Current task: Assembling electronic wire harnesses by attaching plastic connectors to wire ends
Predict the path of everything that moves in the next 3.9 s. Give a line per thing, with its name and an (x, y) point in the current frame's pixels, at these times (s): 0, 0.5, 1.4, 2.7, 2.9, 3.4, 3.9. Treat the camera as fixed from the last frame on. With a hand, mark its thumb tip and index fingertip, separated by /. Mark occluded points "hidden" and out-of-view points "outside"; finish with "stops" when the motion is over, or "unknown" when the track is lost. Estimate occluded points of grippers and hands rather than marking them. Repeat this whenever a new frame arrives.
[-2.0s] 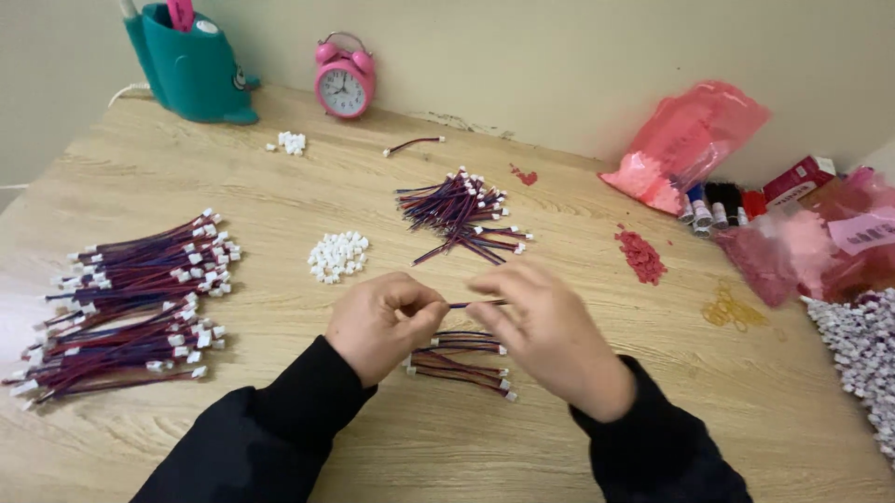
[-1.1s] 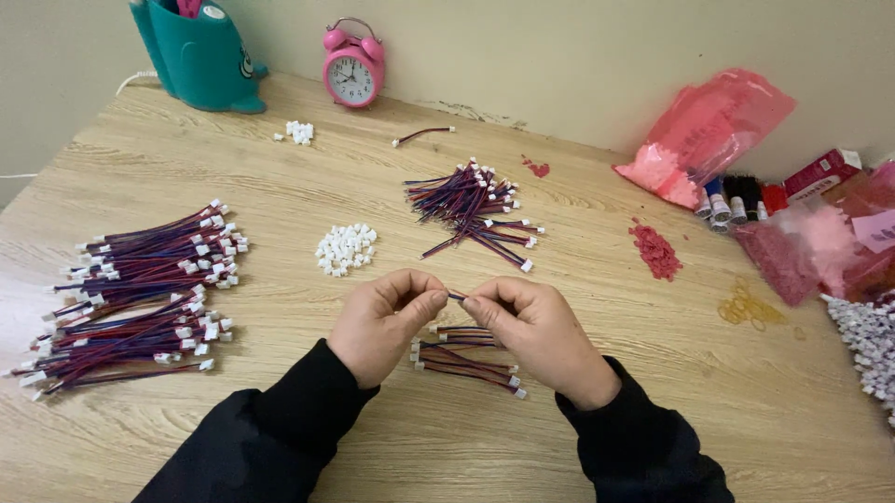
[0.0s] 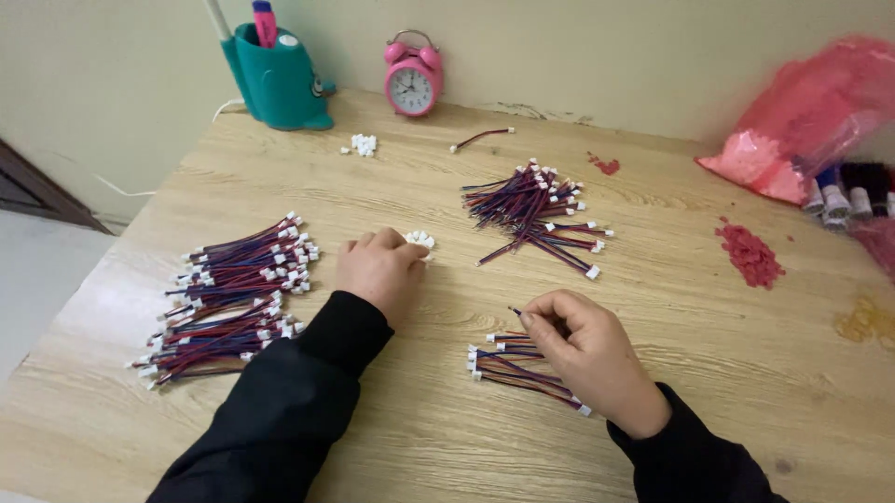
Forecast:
red and blue wire lead: (538, 321) (547, 323) (558, 324) (545, 312) stops
small white plastic connector: hidden (476, 291) (495, 290) (504, 301) (505, 302) (507, 306) (502, 308)
left hand: (416, 261)/(424, 253) (425, 274)/(434, 261) (494, 296)/(499, 281) (496, 305)/(500, 292) (496, 306)/(501, 293) (500, 310)/(501, 295) (494, 308)/(503, 301)
right hand: (528, 320)/(526, 322) (534, 318)/(530, 321) (550, 324)/(546, 326) (523, 309)/(527, 315) (524, 310)/(532, 318) stops

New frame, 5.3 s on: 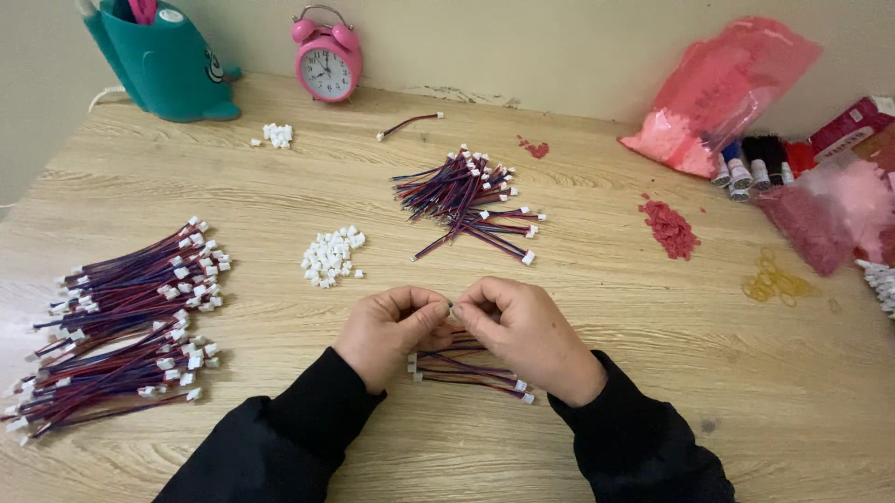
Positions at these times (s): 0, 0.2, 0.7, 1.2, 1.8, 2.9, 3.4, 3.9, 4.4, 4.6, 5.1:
red and blue wire lead: (482, 310) (485, 309) (482, 314) (482, 313) (484, 316) (483, 316) (480, 310) (471, 307) (475, 304) (474, 307) (460, 299)
small white plastic connector: (449, 306) (441, 297) (441, 304) (440, 305) (447, 309) (448, 311) (444, 306) (444, 305) (442, 300) (445, 304) (434, 295)
left hand: (446, 306)/(447, 305) (434, 300)/(441, 292) (435, 307)/(443, 293) (432, 302)/(441, 295) (439, 309)/(445, 299) (442, 311)/(445, 302) (436, 305)/(442, 298) (439, 304)/(444, 298) (433, 299)/(437, 291) (437, 304)/(442, 298) (425, 294)/(431, 288)
right hand: (459, 308)/(458, 314) (463, 304)/(463, 310) (458, 314)/(461, 317) (457, 314)/(463, 317) (461, 316)/(467, 322) (461, 312)/(464, 322) (458, 308)/(459, 316) (453, 304)/(455, 313) (454, 303)/(454, 308) (452, 304)/(454, 311) (442, 314)/(433, 307)

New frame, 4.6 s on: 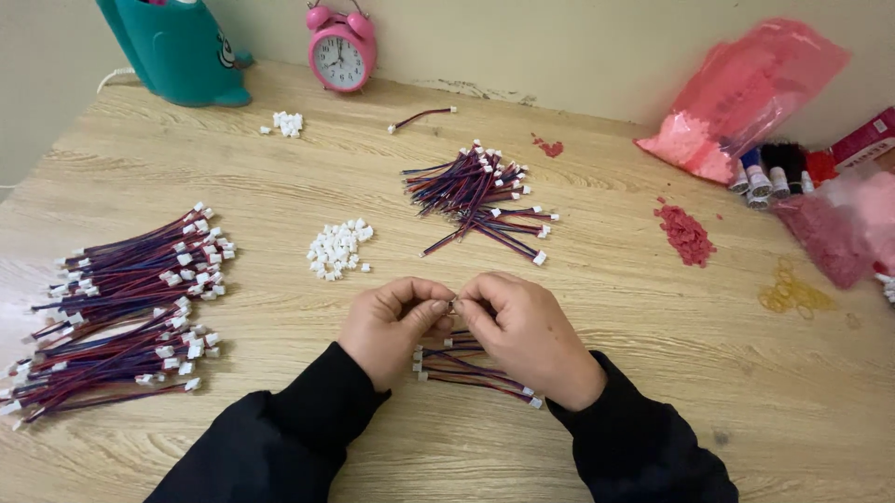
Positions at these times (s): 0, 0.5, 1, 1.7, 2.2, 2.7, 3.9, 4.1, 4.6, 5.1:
red and blue wire lead: (482, 307) (469, 299) (462, 292) (464, 296) (464, 298) (463, 299) (492, 328) stops
red and blue wire lead: (506, 240) (506, 240) (506, 240) (506, 240) (506, 240) (506, 240) (509, 239) (504, 235) (541, 233) (526, 231)
small white plastic connector: (452, 303) (441, 294) (439, 290) (440, 295) (443, 297) (446, 297) (443, 324) stops
left hand: (444, 304)/(449, 297) (433, 293)/(439, 287) (433, 288)/(440, 283) (435, 294)/(443, 289) (437, 296)/(443, 291) (439, 295)/(446, 291) (458, 263)/(446, 233) (459, 242)/(449, 224) (446, 218)/(443, 217) (465, 225)/(474, 207)
right hand: (461, 304)/(462, 311) (451, 314)/(442, 306) (453, 305)/(458, 305) (461, 297)/(466, 303) (463, 290)/(469, 305) (457, 303)/(458, 301) (551, 254)/(552, 244) (533, 257)/(538, 243) (576, 224)/(583, 212) (571, 222)/(574, 201)

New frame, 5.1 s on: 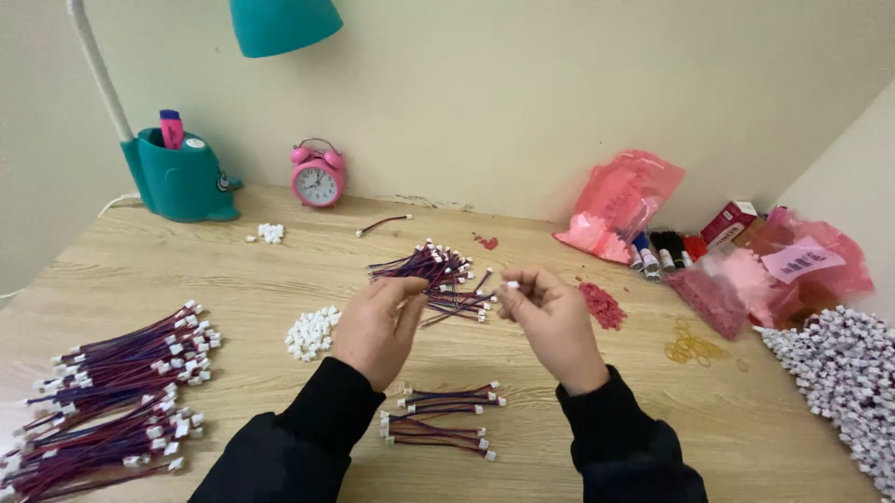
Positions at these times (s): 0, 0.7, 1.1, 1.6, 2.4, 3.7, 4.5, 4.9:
red and blue wire lead: (468, 302) (451, 359) (445, 356) (461, 345) (437, 361) (429, 388) (443, 382) (451, 375)
left hand: (420, 298)/(426, 285) (445, 355)/(453, 363) (454, 358)/(452, 374) (427, 363)/(430, 362) (403, 351)/(407, 347) (410, 390)/(406, 392) (339, 342)/(331, 348) (392, 359)/(390, 345)
right hand: (499, 292)/(500, 277) (467, 342)/(462, 346) (453, 348)/(449, 356) (494, 318)/(489, 327) (434, 356)/(430, 363) (422, 392)/(419, 396) (429, 381)/(431, 389) (436, 374)/(440, 384)

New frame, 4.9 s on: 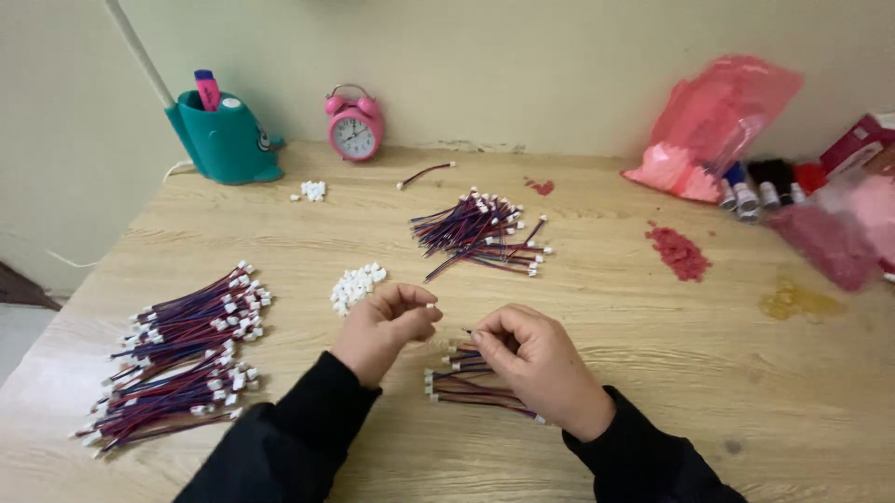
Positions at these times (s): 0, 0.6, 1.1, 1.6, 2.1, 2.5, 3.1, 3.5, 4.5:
small white plastic connector: (431, 306) (455, 321) (451, 328) (456, 331) stops
left hand: (433, 317)/(431, 303) (449, 323)/(449, 316) (447, 328)/(450, 321) (447, 333)/(451, 324) (448, 334)/(452, 324) (454, 337)/(453, 324) (455, 334)/(458, 323) (456, 337)/(458, 325) (455, 335)/(456, 332)
right hand: (477, 335)/(482, 345) (464, 330)/(465, 335) (466, 329)/(470, 337) (466, 336)/(470, 342) (467, 335)/(473, 342) (471, 332)/(478, 342) (470, 334)/(473, 341) (471, 337)/(472, 341) (465, 332)/(466, 338)

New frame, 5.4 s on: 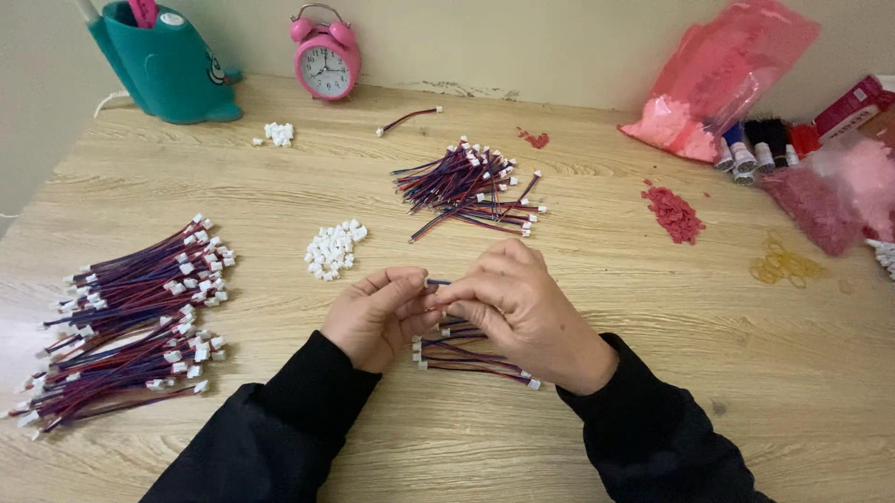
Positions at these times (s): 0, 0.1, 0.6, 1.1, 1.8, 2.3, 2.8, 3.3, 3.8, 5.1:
red and blue wire lead: (450, 285) (451, 288) (462, 292) (461, 293) (458, 298) (469, 308) (493, 326) (493, 326) (493, 326) hidden
red and blue wire lead: (436, 221) (436, 221) (436, 221) (436, 221) (436, 221) (436, 221) (443, 219) (443, 206) (470, 281) (489, 298)
small white plastic connector: (425, 282) (426, 283) (433, 289) (433, 290) (436, 293) (430, 301) (441, 316) (441, 316) hidden hidden
left hand: (420, 279)/(425, 276) (421, 282)/(425, 274) (426, 288)/(431, 274) (426, 289)/(431, 274) (431, 292)/(435, 279) (426, 300)/(431, 290) (431, 304)/(436, 308) (417, 281)/(420, 257) (484, 289)/(474, 247) (501, 301)/(496, 323)
right hand: (444, 305)/(436, 306) (447, 300)/(441, 297) (459, 293)/(464, 298) (460, 290)/(465, 301) (454, 292)/(459, 301) (497, 263)/(489, 255) (481, 199)/(480, 190) (471, 201)/(469, 192) (502, 273)/(497, 250) (512, 302)/(504, 296)

